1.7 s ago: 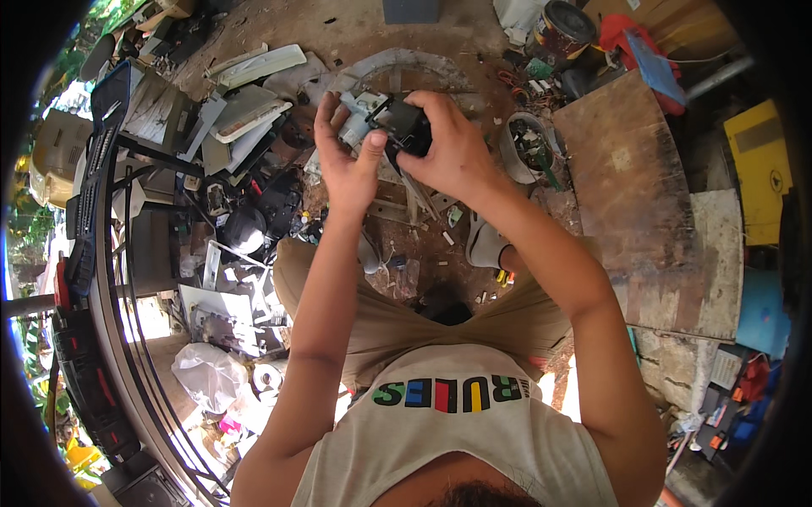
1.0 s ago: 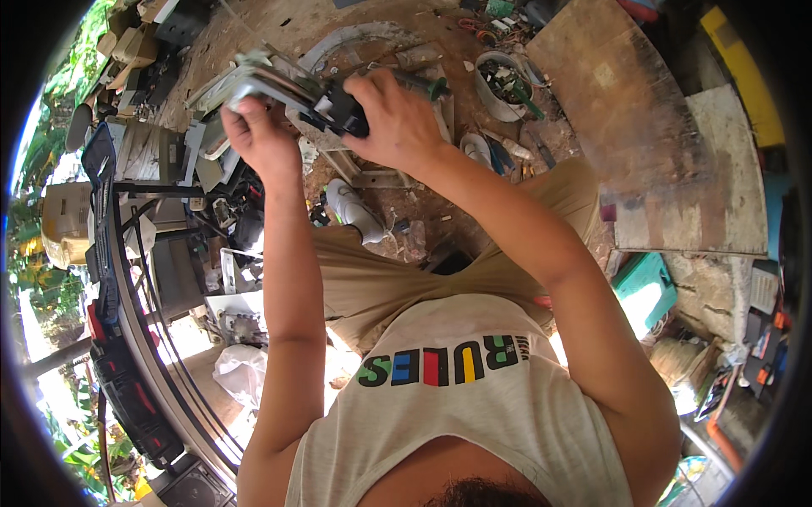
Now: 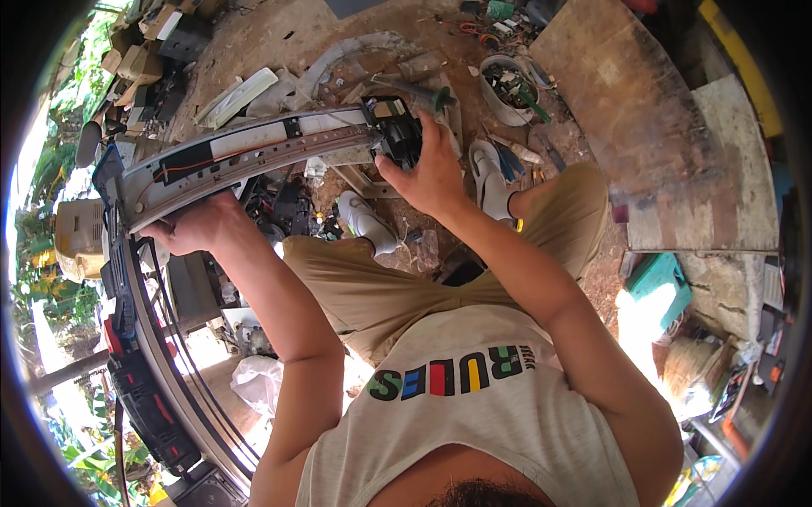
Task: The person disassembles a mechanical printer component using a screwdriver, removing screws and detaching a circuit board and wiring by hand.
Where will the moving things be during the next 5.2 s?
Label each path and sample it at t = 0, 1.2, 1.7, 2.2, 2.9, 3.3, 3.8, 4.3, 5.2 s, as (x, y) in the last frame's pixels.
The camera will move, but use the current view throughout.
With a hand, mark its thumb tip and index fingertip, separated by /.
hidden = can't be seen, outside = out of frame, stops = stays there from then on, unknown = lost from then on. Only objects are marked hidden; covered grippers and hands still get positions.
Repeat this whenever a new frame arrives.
metal printer rail frame with rod: (247, 155) (356, 93) (309, 108) (278, 110) (267, 132) (269, 101) (296, 133) (283, 107) (278, 68)
black print carriage with green circuit board and ribbon cable: (395, 131) (386, 93) (370, 104) (381, 92) (395, 141) (344, 160) (333, 138) (341, 134) (343, 135)
dark metal blade with green handle guard: (422, 93) hidden hidden hidden hidden (416, 93) (431, 94) (406, 90) (403, 101)
left hand: (135, 225)/(133, 176) (282, 70)/(248, 77) (336, 99)/(318, 94) (290, 111)/(283, 99) (272, 87)/(258, 88) (307, 84)/(266, 72) (271, 81)/(260, 84) (289, 76)/(254, 87) (295, 63)/(254, 65)
right hand: (382, 163)/(427, 112) (379, 88)/(398, 69) (359, 101)/(376, 78) (366, 98)/(378, 70) (382, 121)/(396, 124) (419, 108)/(433, 82) (447, 105)/(451, 95) (396, 141)/(398, 134) (414, 132)/(422, 128)

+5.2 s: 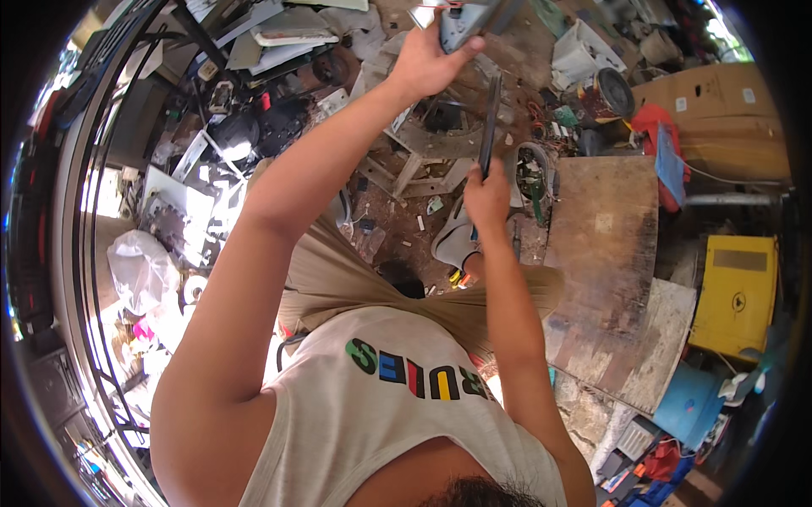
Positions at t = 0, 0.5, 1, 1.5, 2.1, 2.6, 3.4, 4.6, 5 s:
metal printer rail frame with rod: (459, 25) (478, 36) (469, 42) (455, 44) (464, 34) (454, 41) (399, 62) (315, 29) (332, 27)
black print carriage with green circuit board and ribbon cable: (443, 118) (469, 132) (483, 112) (457, 122) (413, 123) (442, 112) (383, 71) (416, 113) (404, 102)
dark metal blade with green handle guard: (490, 133) (487, 135) (604, 113) (468, 155) (483, 175) (466, 158) (508, 155) (484, 121) (484, 121)
left hand: (481, 41)/outside (498, 63)/(465, 27) (494, 52)/(460, 10) (481, 51)/(460, 22) (469, 59)/(439, 12) (477, 53)/(457, 19) outside outside unknown
right hand: (478, 161)/(483, 162) (476, 160)/(482, 163) (570, 133)/(573, 122) (468, 178)/(472, 175) (472, 194)/(475, 198) (482, 176)/(485, 177) (498, 185)/(503, 185) (407, 134)/(421, 86) (393, 126)/(407, 106)

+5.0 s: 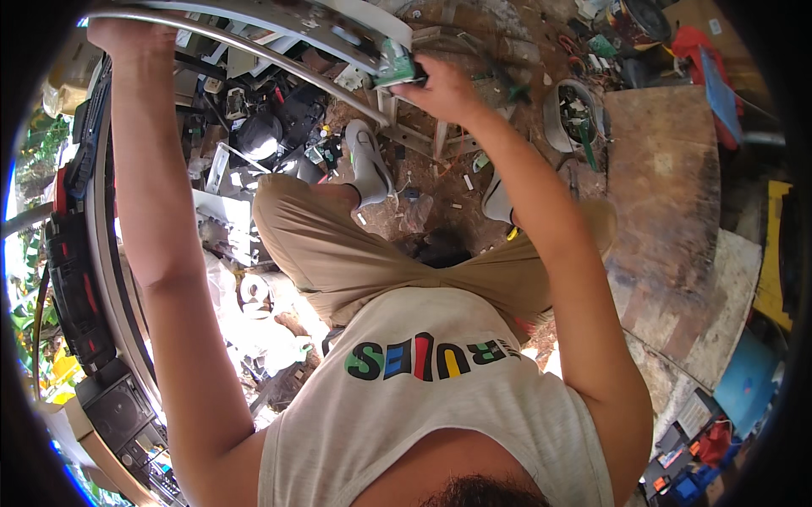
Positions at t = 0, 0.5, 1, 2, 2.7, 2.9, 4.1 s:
metal printer rail frame with rod: (266, 25) (234, 75) (221, 93) (225, 84) (227, 72) (250, 57) (207, 2)
black print carriage with green circuit board and ribbon cable: (398, 66) (479, 74) (471, 89) (493, 100) (479, 90) (554, 96) (724, 170)
right hand: (394, 95)/(404, 69) (482, 90)/(478, 64) (498, 69)/(495, 54) (515, 121)/(521, 97) (499, 121)/(491, 92) (565, 121)/(566, 102) (735, 190)/(738, 197)

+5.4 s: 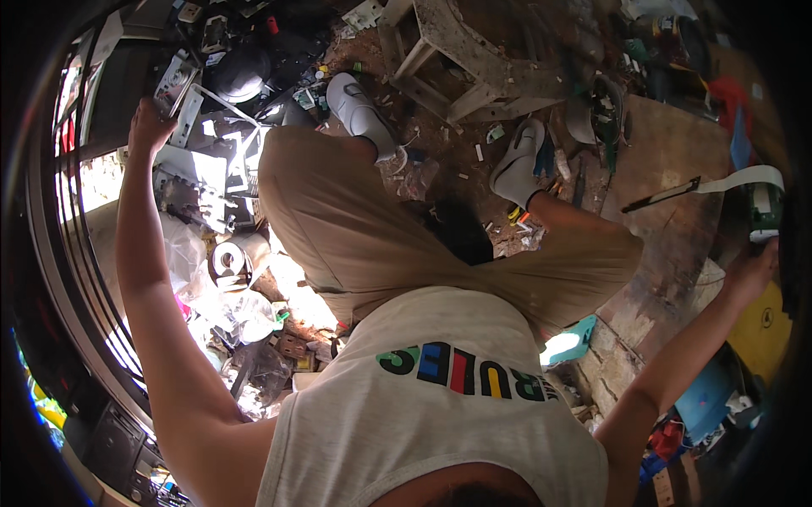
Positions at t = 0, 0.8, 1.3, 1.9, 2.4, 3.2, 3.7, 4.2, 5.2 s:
metal printer rail frame with rod: (175, 91) (182, 127) stops
black print carriage with green circuit board and ribbon cable: (764, 209) (727, 229) (611, 244) (606, 230) (598, 155) (605, 92) (533, 83) (536, 41) (547, 29)
blue-handled screwdriver: hidden hidden hidden hidden hidden hidden hidden (533, 238) (683, 181)
small black plastic part: hidden (519, 44) (472, 48) (480, 50) hidden hidden hidden hidden hidden
left hand: (173, 114)/(147, 100) (255, 51)/(255, 45) (465, 82)/(466, 65) (471, 75)/(467, 65) (396, 77)/(380, 77) (590, 84)/(595, 46) (537, 46)/(557, 63) (560, 23)/(539, 29) (530, 2)/(557, 11)
right hand: (777, 240)/(775, 229) (745, 261)/(739, 238) (627, 261)/(623, 247) (617, 243)/(622, 231) (624, 163)/(609, 156) (655, 90)/(611, 71) (577, 13)/(563, 6) (538, 245)/(538, 244) (672, 204)/(675, 181)

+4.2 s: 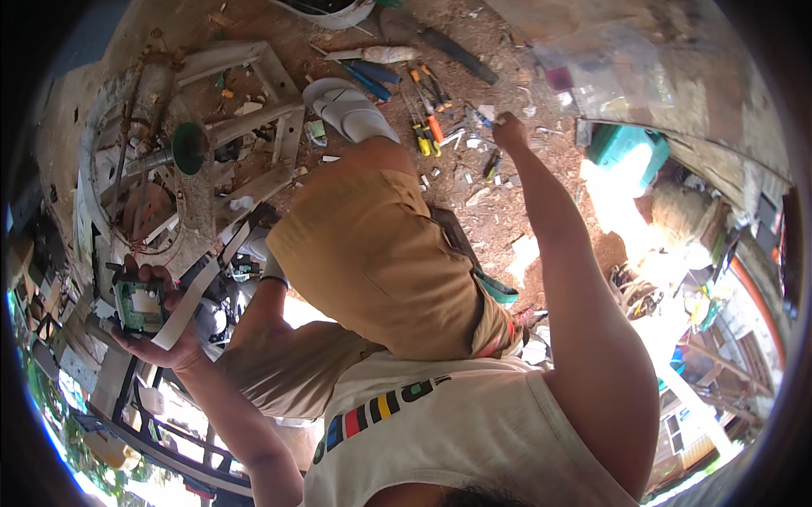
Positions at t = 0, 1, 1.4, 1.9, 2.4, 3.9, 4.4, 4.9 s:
black print carriage with green circuit board and ribbon cable: (140, 305) (128, 335) (132, 350) (128, 354) (127, 355) (124, 334) stops
blue-handled screwdriver: (485, 120) (125, 241) (145, 363) (131, 369) (130, 362) (110, 406) (119, 425) (126, 439)
left hand: (119, 335)/(130, 258) (124, 364)/(108, 302) (121, 370)/(101, 324) (121, 371)/(96, 334) (121, 371)/(97, 336) (116, 347)/(100, 320) stops
right hand: (495, 122)/(497, 117) (191, 301)/(151, 229) (159, 384)/(138, 355) (140, 386)/(123, 362) (138, 380)/(123, 355) (104, 412)/(90, 407) (119, 430)/(104, 428) (127, 445)/(115, 443)

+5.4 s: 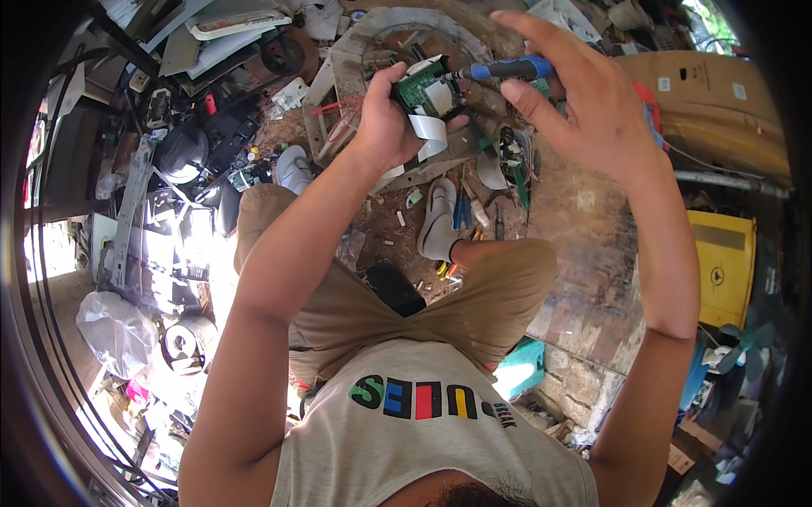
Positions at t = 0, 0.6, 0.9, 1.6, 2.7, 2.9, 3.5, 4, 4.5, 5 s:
black print carriage with green circuit board and ribbon cable: (428, 91) (429, 89) (428, 89) (410, 80) (424, 85) (425, 86) (424, 83) (420, 83) (416, 82) (413, 82)
blue-handled screwdriver: (495, 71) (495, 69) (497, 68) (510, 71) (491, 116) (490, 113) (492, 112) (484, 117) (478, 85) (473, 78)
left hand: (399, 63)/(452, 64) (401, 61)/(454, 64) (400, 61)/(450, 64) (384, 57)/(429, 54) (398, 59)/(447, 57) (399, 60)/(450, 57) (396, 56)/(449, 56) (380, 55)/(441, 55) (392, 58)/(437, 58) (389, 60)/(433, 56)
right hand: (510, 71)/(496, 32) (520, 80)/(489, 26) (519, 82)/(494, 23) (553, 87)/(542, 66) (519, 138)/(520, 118) (519, 132)/(520, 112) (520, 133)/(521, 113) (498, 139)/(492, 135) (500, 92)/(510, 73) (494, 81)/(487, 51)

